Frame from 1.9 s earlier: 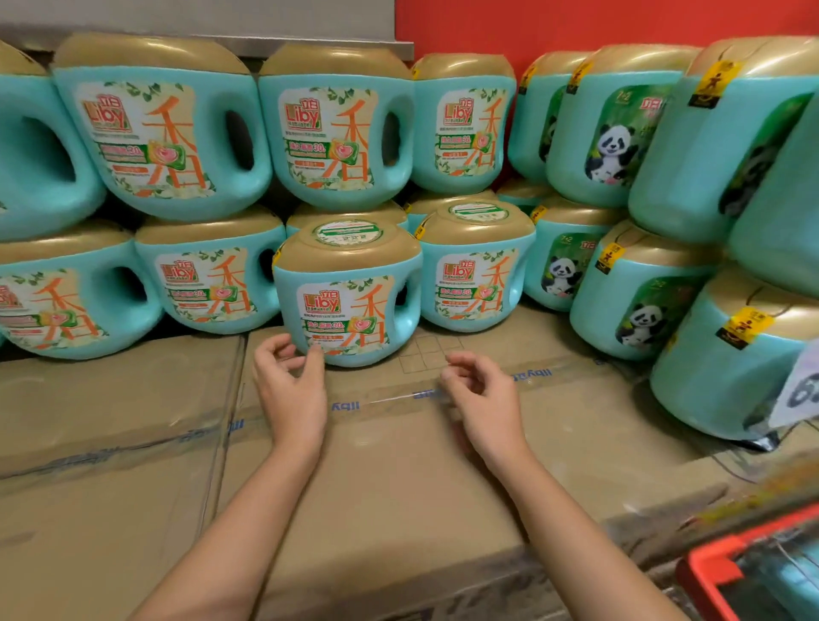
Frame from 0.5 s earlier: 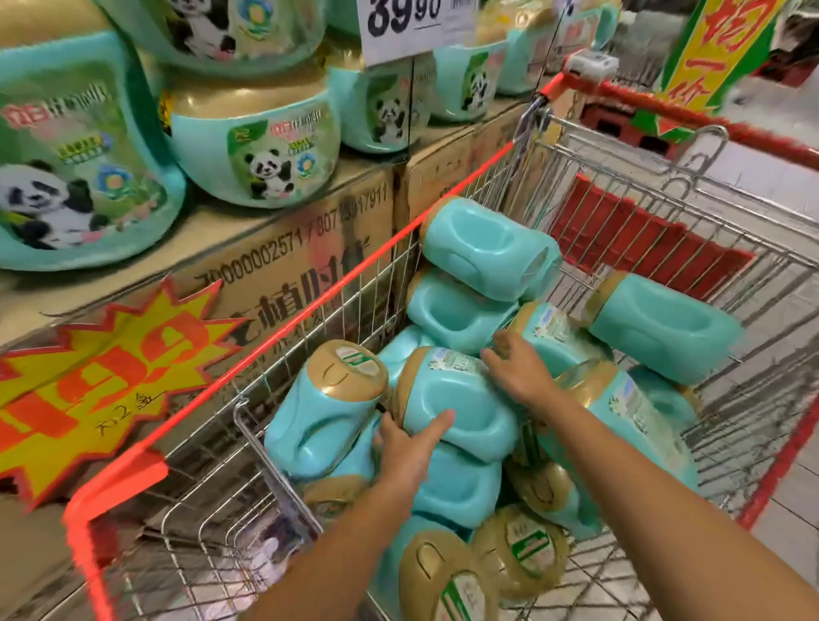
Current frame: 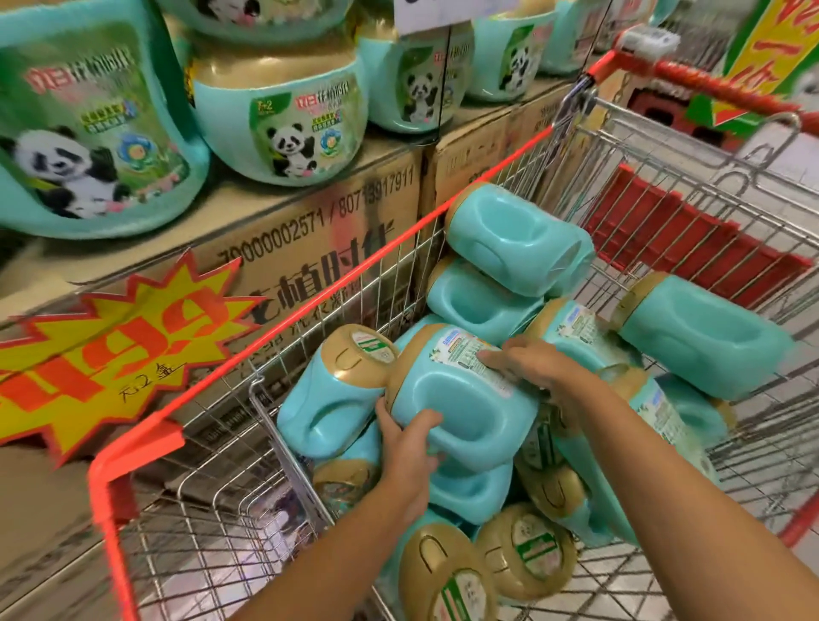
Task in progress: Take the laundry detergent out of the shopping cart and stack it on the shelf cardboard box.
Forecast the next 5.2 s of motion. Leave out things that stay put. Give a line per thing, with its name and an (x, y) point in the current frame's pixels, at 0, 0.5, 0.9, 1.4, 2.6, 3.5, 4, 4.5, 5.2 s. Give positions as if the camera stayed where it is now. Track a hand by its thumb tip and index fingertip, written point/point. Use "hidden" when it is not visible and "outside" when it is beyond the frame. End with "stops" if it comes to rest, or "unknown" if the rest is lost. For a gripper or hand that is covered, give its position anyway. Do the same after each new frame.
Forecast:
teal detergent tub with gold lid: (461, 392) (400, 432) (277, 459) outside outside outside outside outside outside
left hand: (443, 413)/(408, 386) (326, 482)/(331, 431) outside unknown
right hand: (475, 353)/(500, 364) (427, 479)/(455, 409) outside/(157, 543) unknown

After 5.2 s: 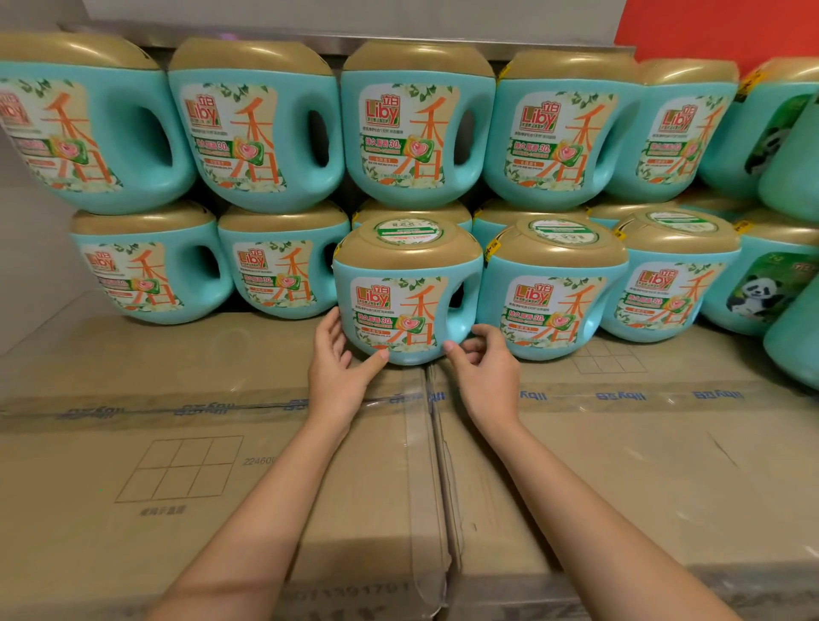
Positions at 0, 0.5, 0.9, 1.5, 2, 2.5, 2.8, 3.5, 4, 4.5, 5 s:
left hand: (388, 353)/(343, 312) (535, 511)/(538, 493) outside outside outside outside outside outside unknown
right hand: (444, 342)/(469, 330) (731, 585)/(722, 571) outside unknown

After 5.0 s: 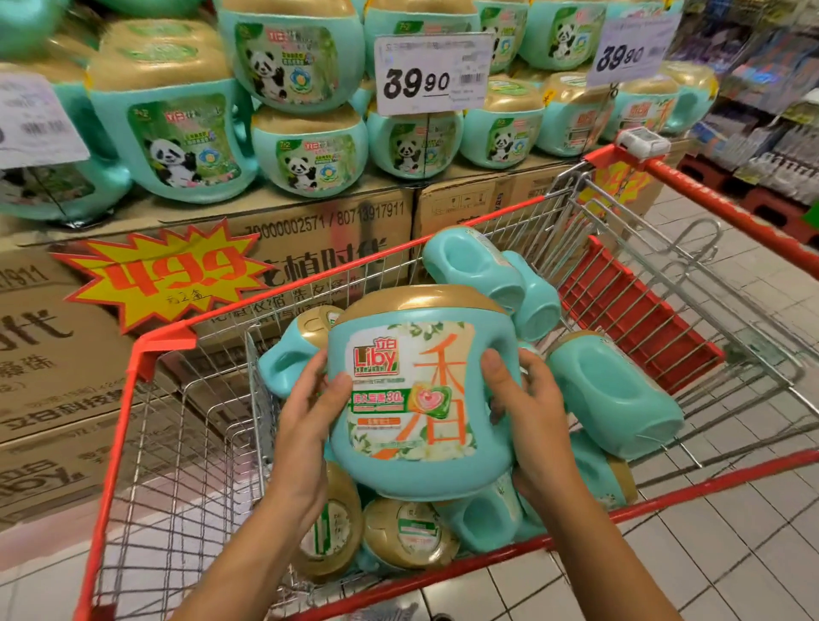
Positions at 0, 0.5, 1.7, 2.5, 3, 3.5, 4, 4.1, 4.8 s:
teal detergent tub with gold lid: (422, 391) (295, 469) outside outside outside outside outside outside outside
left hand: (348, 382)/(342, 346) (176, 518)/(167, 480) unknown
right hand: (475, 357)/(485, 347) (297, 445)/(302, 426) outside outside outside outside outside outside outside

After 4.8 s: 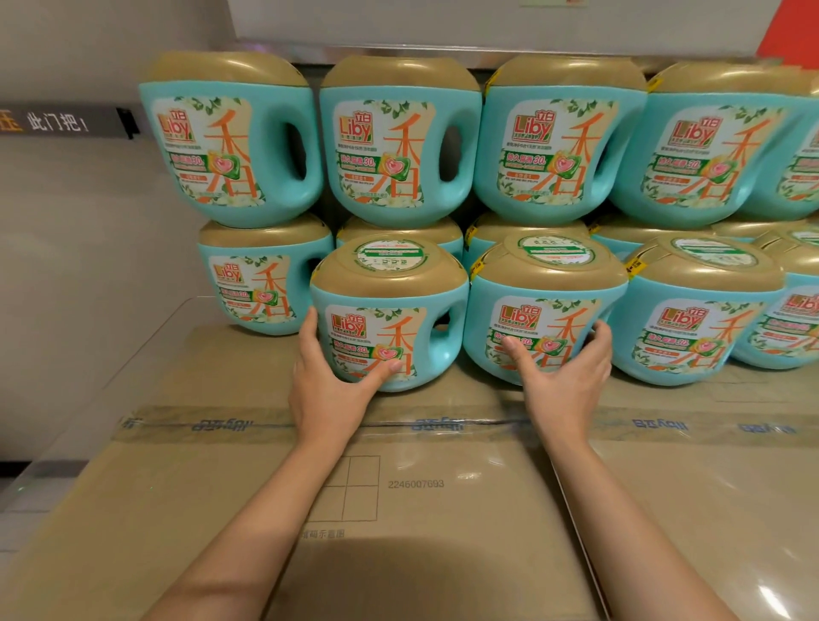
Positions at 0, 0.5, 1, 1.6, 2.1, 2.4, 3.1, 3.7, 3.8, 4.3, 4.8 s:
teal detergent tub with gold lid: (388, 312) (405, 336) stops
left hand: (399, 361)/(313, 307) (352, 355)/(352, 337) outside unknown
right hand: (505, 337)/(587, 319) (563, 363)/(619, 349) outside unknown

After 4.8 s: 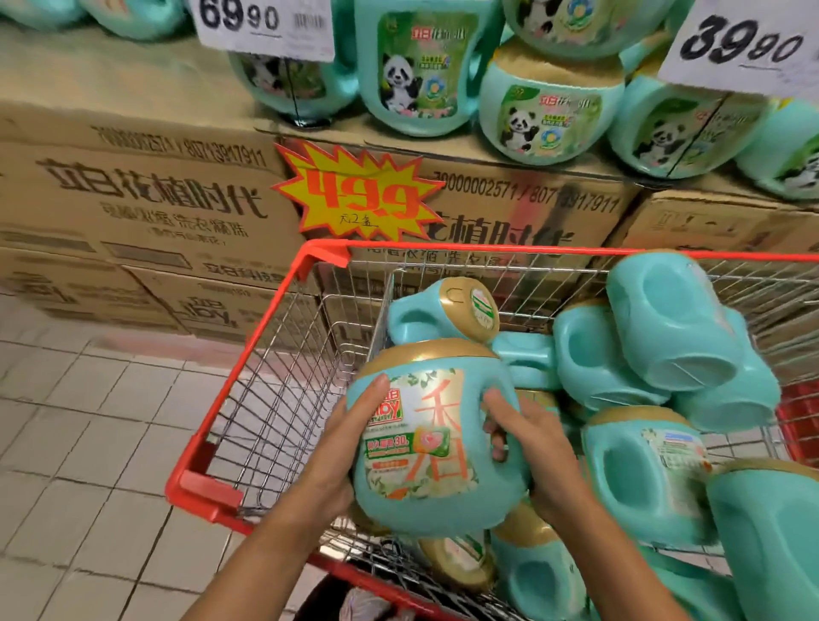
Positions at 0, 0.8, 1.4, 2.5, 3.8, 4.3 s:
teal detergent tub with gold lid: (435, 435) outside outside outside outside outside
left hand: (389, 382)/(401, 383) outside outside outside outside outside
right hand: (482, 393)/(484, 422) outside/(7, 483) outside outside outside outside

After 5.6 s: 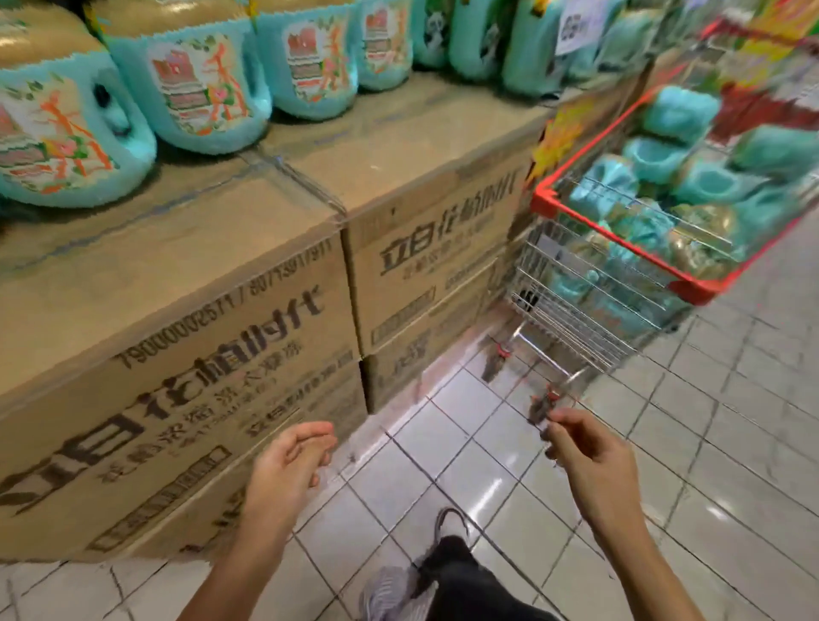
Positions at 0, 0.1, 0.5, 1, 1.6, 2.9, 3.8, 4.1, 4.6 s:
teal detergent tub with gold lid: (603, 187) (603, 187) (603, 187) (603, 187) (603, 187) (647, 168) (745, 133) (778, 105) (785, 113)
left hand: (329, 440)/(338, 430) (366, 436)/(376, 428) (555, 366)/(569, 359) (697, 269)/(710, 262) (681, 168)/(687, 161) (636, 169)/(632, 166) (733, 136)/(712, 146) (773, 104)/(743, 100) outside/(729, 124)
right hand: (549, 427)/(542, 417) (601, 452)/(593, 442) (781, 457)/(777, 446) outside outside (726, 168)/(718, 167) (780, 104)/(761, 98) (801, 119)/(769, 87) outside/(756, 114)

